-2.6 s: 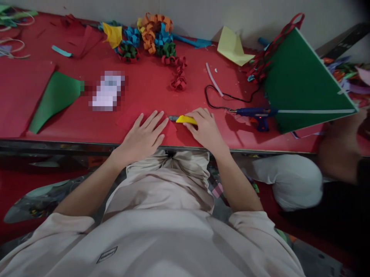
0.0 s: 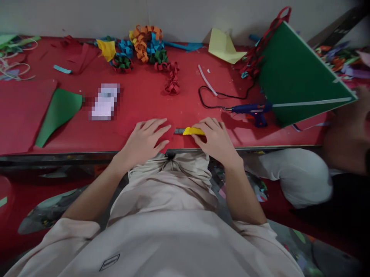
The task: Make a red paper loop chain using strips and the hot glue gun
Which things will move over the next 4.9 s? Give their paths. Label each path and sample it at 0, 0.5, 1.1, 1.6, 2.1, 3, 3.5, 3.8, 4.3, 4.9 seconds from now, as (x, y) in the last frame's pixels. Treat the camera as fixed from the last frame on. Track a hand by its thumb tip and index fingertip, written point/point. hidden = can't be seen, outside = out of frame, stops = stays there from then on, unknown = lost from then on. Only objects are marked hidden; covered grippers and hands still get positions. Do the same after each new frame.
yellow utility knife: (192, 132) (190, 128) (182, 123) (165, 109) (186, 106) (186, 106) (204, 108) (193, 129) (189, 128) (189, 124)
red paper piece: (165, 135) (164, 135) (162, 135) (162, 135) (160, 131) (162, 143) (148, 125) (155, 128) (163, 132) (161, 133)
left hand: (167, 140)/(172, 127) (158, 140)/(172, 128) (158, 141)/(170, 128) (160, 140)/(171, 127) (142, 144)/(151, 135) (148, 129)/(157, 125) (131, 113)/(139, 109) (144, 124)/(151, 122) (161, 134)/(170, 120) (161, 142)/(171, 126)
right hand: (195, 136)/(193, 129) (195, 133)/(193, 127) (185, 126)/(183, 120) (171, 111)/(170, 107) (180, 124)/(174, 121) (180, 136)/(178, 129) (214, 116)/(208, 106) (210, 131)/(200, 126) (196, 133)/(193, 125) (197, 128)/(192, 121)

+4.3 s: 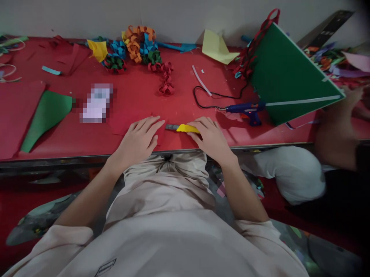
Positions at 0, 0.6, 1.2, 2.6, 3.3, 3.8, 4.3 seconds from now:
yellow utility knife: (184, 129) (184, 125) (186, 132) (161, 111) (161, 105) (154, 102) (138, 92)
red paper piece: (157, 134) (156, 134) (156, 137) (151, 134) (137, 126) (136, 125) (130, 131)
left hand: (156, 135)/(165, 122) (155, 144)/(165, 127) (157, 142)/(164, 132) (156, 143)/(165, 129) (132, 141)/(139, 136) (132, 138)/(136, 134) (121, 140)/(129, 132)
right hand: (191, 134)/(188, 126) (192, 129)/(187, 122) (194, 135)/(190, 128) (169, 114)/(166, 109) (168, 107)/(165, 101) (164, 108)/(161, 102) (144, 108)/(140, 99)

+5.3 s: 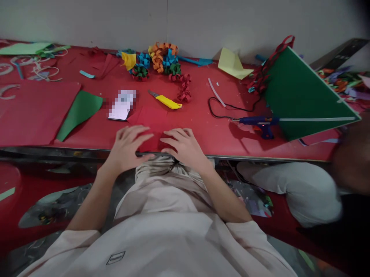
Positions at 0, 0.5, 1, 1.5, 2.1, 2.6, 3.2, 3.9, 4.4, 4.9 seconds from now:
red paper piece: (148, 141) (138, 122) (178, 147) (177, 153) (177, 151) (177, 153) (176, 156) (180, 145) (180, 136) (177, 140)
left hand: (148, 147)/(149, 133) (132, 129)/(134, 119) (172, 135)/(171, 131) (173, 139)/(173, 138) (172, 140)/(171, 138) (174, 145)/(171, 137) (175, 142)/(175, 143) (181, 147)/(171, 126) (182, 145)/(163, 116) (174, 146)/(171, 138)
right hand: (163, 150)/(161, 141) (168, 144)/(168, 131) (187, 135)/(182, 136) (194, 147)/(181, 138) (182, 143)/(181, 141) (184, 140)/(183, 146) (181, 143)/(179, 149) (189, 135)/(185, 140) (186, 146)/(186, 145) (183, 148)/(189, 149)

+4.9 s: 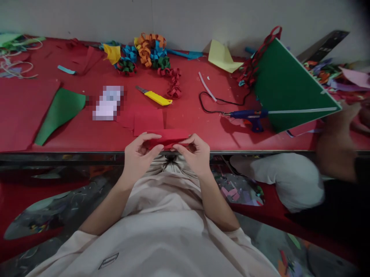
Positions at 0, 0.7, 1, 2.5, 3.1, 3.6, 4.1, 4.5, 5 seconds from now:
red paper piece: (166, 138) (164, 138) (165, 140) (167, 145) (169, 148) (169, 145) (172, 137) (170, 142) (170, 144)
left hand: (163, 145)/(160, 136) (162, 138)/(150, 123) (166, 140)/(156, 125) (155, 138)/(165, 138) (168, 146)/(166, 146) (162, 141)/(166, 141) (162, 130)/(165, 128) (168, 142)/(167, 136) (163, 140)/(165, 137)
right hand: (173, 146)/(180, 147) (174, 142)/(172, 137) (176, 140)/(173, 135) (181, 146)/(170, 142) (169, 149)/(170, 148) (174, 147)/(170, 145) (177, 146)/(176, 130) (180, 140)/(173, 139) (180, 142)/(173, 137)

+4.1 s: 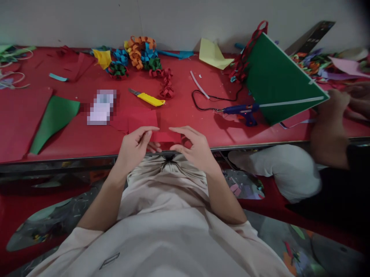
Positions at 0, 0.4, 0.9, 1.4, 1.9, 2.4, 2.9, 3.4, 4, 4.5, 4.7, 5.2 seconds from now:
red paper piece: (165, 137) (164, 142) (163, 145) (163, 144) (161, 146) (164, 145) (165, 144) (167, 143) (167, 140) (162, 139) (163, 140) (165, 142)
left hand: (154, 131)/(158, 129) (161, 143)/(161, 137) (156, 141)/(159, 137) (158, 139)/(159, 135) (157, 139)/(161, 140) (158, 140)/(163, 140) (163, 148)/(164, 145) (167, 152)/(169, 147) (167, 144)/(156, 118) (159, 138)/(157, 129) (160, 140)/(155, 124) (161, 140)/(160, 136)
right hand: (170, 145)/(169, 130) (172, 139)/(166, 139) (173, 141)/(166, 138) (171, 139)/(165, 135) (166, 143)/(163, 142) (169, 142)/(165, 141) (174, 138)/(168, 140) (171, 143)/(169, 139) (172, 143)/(171, 133) (172, 143)/(168, 133) (173, 146)/(170, 142) (172, 148)/(169, 141)

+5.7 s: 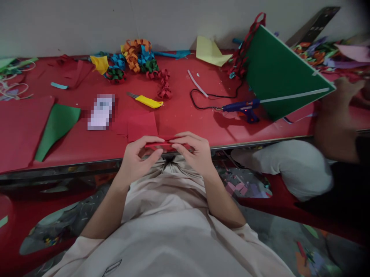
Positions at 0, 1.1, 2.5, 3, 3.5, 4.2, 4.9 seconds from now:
red paper piece: (165, 145) (161, 144) (164, 145) (166, 145) (164, 145) (169, 147) (176, 138)
left hand: (161, 148)/(162, 142) (162, 146)/(159, 136) (161, 142)/(161, 142) (163, 141)/(166, 142) (165, 145)/(164, 144) (166, 145)/(165, 143) (168, 136)/(170, 133)
right hand: (172, 145)/(169, 144) (170, 145)/(167, 139) (167, 145)/(166, 145) (174, 143)/(167, 139) (171, 145)/(168, 140) (174, 145)/(171, 148) (184, 136)/(185, 142)

